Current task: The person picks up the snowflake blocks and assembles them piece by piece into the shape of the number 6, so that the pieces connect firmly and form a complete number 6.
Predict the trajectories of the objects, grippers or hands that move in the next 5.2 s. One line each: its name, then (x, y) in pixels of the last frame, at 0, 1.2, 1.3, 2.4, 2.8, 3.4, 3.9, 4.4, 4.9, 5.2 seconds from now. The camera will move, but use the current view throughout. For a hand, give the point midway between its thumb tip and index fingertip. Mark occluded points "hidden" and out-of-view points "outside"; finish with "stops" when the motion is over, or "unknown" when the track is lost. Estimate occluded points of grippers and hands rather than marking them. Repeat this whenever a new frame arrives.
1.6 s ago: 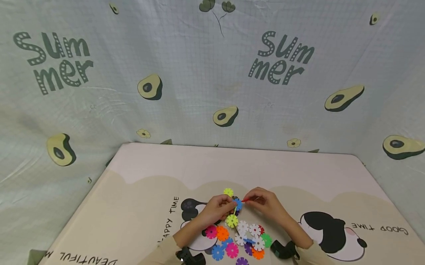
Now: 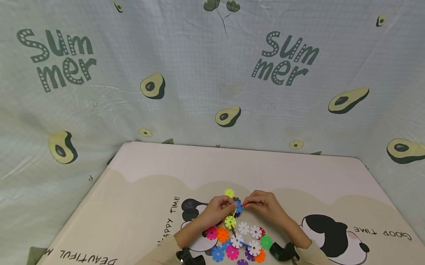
red snowflake block: (245, 205) (244, 206) (246, 203) (243, 199) (243, 200) (243, 200) (244, 201) (242, 206) (241, 199) (238, 199)
white snowflake block: (244, 228) (244, 228) (244, 228) (246, 224) (247, 211) (253, 195) (251, 197) (249, 201) (246, 195) (242, 193)
right hand: (242, 204) (242, 205) (243, 203) (243, 222) (244, 212) (251, 195) (248, 195) (246, 199) (247, 197) (249, 210)

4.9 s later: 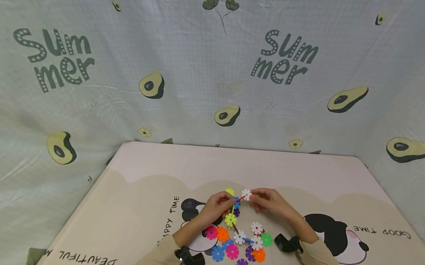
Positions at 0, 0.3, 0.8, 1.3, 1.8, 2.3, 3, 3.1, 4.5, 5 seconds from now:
chain of linked snowflake blocks: (230, 219) (230, 221) (228, 226) (228, 230) (228, 231) (230, 234) stops
red snowflake block: (241, 198) (238, 198) hidden hidden hidden hidden (232, 210) (232, 210) (228, 210) (226, 210)
white snowflake block: (246, 194) (242, 193) (240, 196) (238, 199) (237, 200) (238, 202) (238, 203) (238, 203) (233, 203) (231, 204)
white snowflake block: (257, 228) (257, 228) (256, 226) (257, 224) (252, 208) (249, 200) (245, 202) (245, 203) (240, 199) (237, 200)
right hand: (247, 196) (249, 209) (252, 224) (254, 221) (250, 209) (249, 202) (244, 203) (243, 203) (238, 200) (235, 202)

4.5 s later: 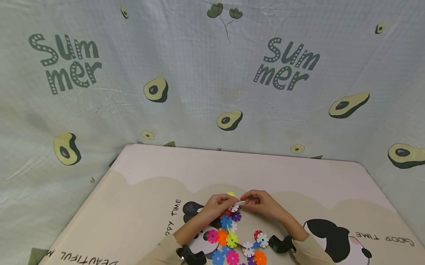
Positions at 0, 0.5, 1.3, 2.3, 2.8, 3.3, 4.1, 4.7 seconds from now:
chain of linked snowflake blocks: (232, 240) (229, 240) (233, 242) (232, 240) (230, 240) (230, 250) stops
red snowflake block: (229, 213) (227, 214) (227, 215) (228, 214) (228, 214) (224, 223) stops
white snowflake block: (234, 207) (232, 208) (233, 209) (234, 207) (232, 208) (226, 215) stops
white snowflake block: (241, 203) (239, 204) (239, 204) (238, 203) (238, 203) (232, 209) stops
brown snowflake block: hidden hidden (246, 200) (245, 200) (242, 200) (238, 203) stops
purple snowflake block: (236, 216) (236, 216) (236, 216) (236, 216) (236, 216) (236, 216) (236, 218) (243, 206)
right hand: (239, 204) (236, 206) (245, 201) (244, 200) (242, 199) (236, 201) (237, 218) (243, 206)

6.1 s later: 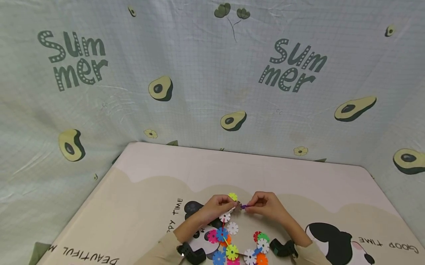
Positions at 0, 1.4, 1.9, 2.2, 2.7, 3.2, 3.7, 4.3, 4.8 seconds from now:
chain of linked snowflake blocks: (232, 252) (233, 249) (233, 249) (233, 249) (236, 249) (237, 251) (237, 252) (239, 252) (243, 255)
white snowflake block: (233, 228) (234, 230) (241, 230) (246, 225) (253, 207) (253, 202) (252, 201) (249, 202) (247, 203)
right hand: (246, 208) (231, 229) (240, 225) (245, 223) (251, 206) (251, 199) (250, 199) (248, 201) (245, 200)

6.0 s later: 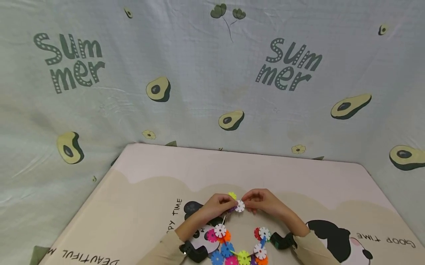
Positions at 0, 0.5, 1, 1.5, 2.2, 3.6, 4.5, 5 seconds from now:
yellow snowflake block: (232, 197) (234, 197) (240, 200) (246, 202) (248, 209) (246, 210) (244, 205) (244, 205)
right hand: (241, 202) (231, 197) (236, 201) (244, 205) (248, 211) (244, 213) (254, 225) (262, 233)

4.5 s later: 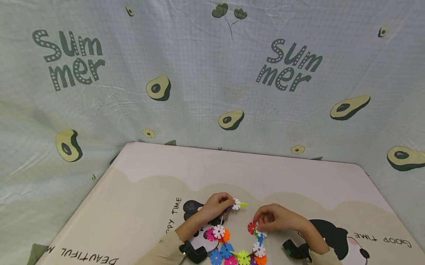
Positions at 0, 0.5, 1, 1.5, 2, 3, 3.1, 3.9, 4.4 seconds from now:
chain of linked snowflake blocks: (244, 258) (243, 258) (252, 253) (257, 244) (257, 244) (259, 245) (259, 244) (259, 246) (262, 247)
white snowflake block: (219, 231) (220, 232) (223, 235) (226, 238) (226, 239) (227, 239) (227, 238) (227, 240) (230, 240)
white snowflake block: (221, 221) (222, 221) (224, 224) (223, 227) (224, 227) (225, 227) (225, 226) (226, 228) (228, 229)
green snowflake block: (260, 234) (260, 234) (260, 234) (260, 234) (260, 234) (268, 234) (270, 232) (271, 212) (256, 201)
right hand: (253, 224) (260, 232) (259, 218) (251, 207) (259, 211) (260, 232) (263, 230) (265, 206) (255, 198)

